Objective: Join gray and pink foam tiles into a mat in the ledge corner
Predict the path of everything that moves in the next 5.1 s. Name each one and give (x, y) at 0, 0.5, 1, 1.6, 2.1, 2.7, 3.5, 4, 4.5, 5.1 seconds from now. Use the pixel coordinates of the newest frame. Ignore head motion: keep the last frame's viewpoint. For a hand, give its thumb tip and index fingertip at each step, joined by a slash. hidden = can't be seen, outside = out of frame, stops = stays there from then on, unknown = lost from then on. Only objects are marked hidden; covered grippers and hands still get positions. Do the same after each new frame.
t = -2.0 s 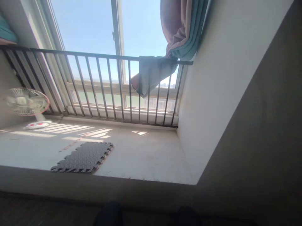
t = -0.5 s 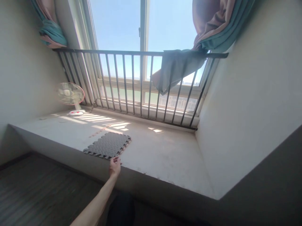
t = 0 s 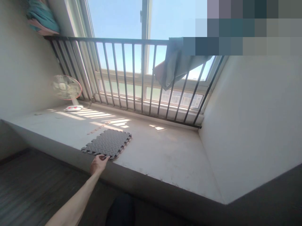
gray foam tile: (108, 143) (132, 153) (162, 179) (162, 173) (196, 172) (195, 170) stops
gray foam tile: hidden (109, 143) (109, 143) (109, 143) (109, 143) (109, 143) (109, 143) (109, 143) (114, 142) (158, 169)
left hand: (109, 156)/(104, 157) (135, 166)/(129, 165) (151, 200)/(146, 201) (143, 185)/(135, 182) (178, 183)/(174, 178) (178, 195)/(178, 183) (169, 192)/(169, 176) (113, 159)/(108, 160) (127, 149)/(124, 150) (148, 186)/(143, 178)

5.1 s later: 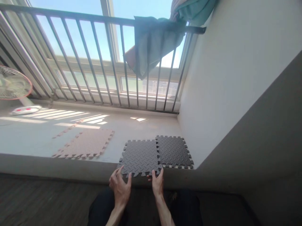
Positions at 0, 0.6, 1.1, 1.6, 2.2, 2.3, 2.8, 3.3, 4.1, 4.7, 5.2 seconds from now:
gray foam tile: (140, 156) (140, 147) stops
left hand: (129, 173)/(123, 168) (125, 156)/(121, 153) (138, 162)/(140, 153) (148, 168)/(153, 157) (148, 169)/(153, 158) (148, 169)/(154, 159) (151, 172)/(154, 159) (151, 170)/(154, 158) (147, 174)/(153, 158) (93, 157)/(88, 156) (94, 151)/(89, 153)
right hand: (153, 168)/(159, 166) (156, 158)/(160, 153) (161, 162)/(160, 157) (158, 166)/(156, 158) (160, 165)/(157, 157) (160, 165)/(156, 157) (154, 158)/(153, 152) (151, 148)/(154, 141) (154, 154)/(153, 149) (187, 202)/(183, 195) (184, 197)/(180, 192)

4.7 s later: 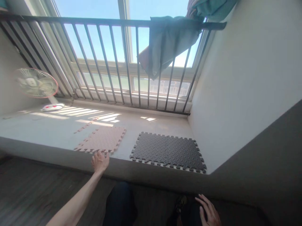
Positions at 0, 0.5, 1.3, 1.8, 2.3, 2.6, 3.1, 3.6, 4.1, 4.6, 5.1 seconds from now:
pink foam tile: (102, 139) (103, 138) (157, 151) (176, 135) (179, 130) stops
pink foam tile: hidden hidden (100, 139) (100, 139) (100, 139) (100, 139) (100, 139) (100, 139) (100, 139) (100, 139) (108, 139)
left hand: (109, 152)/(105, 151) (109, 147)/(105, 148) (138, 166)/(131, 159) (164, 144)/(159, 139) (171, 134)/(167, 130) (171, 137)/(171, 134) (177, 140)/(176, 135) (182, 145)/(180, 137) (178, 150)/(175, 140) (105, 154)/(102, 154) (114, 146)/(112, 147)
right hand: (201, 207)/(196, 200) (197, 202)/(194, 197) (172, 164)/(171, 163) (192, 145)/(192, 144) unknown

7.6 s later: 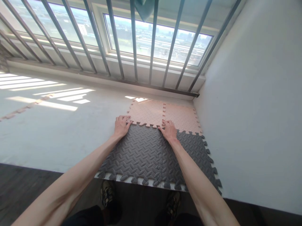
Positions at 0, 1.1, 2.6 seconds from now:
left hand: (132, 121)/(130, 116) (140, 132)/(136, 120) (142, 130)/(139, 121)
right hand: (160, 127)/(162, 121) (154, 134)/(156, 126) (158, 111)/(162, 105)

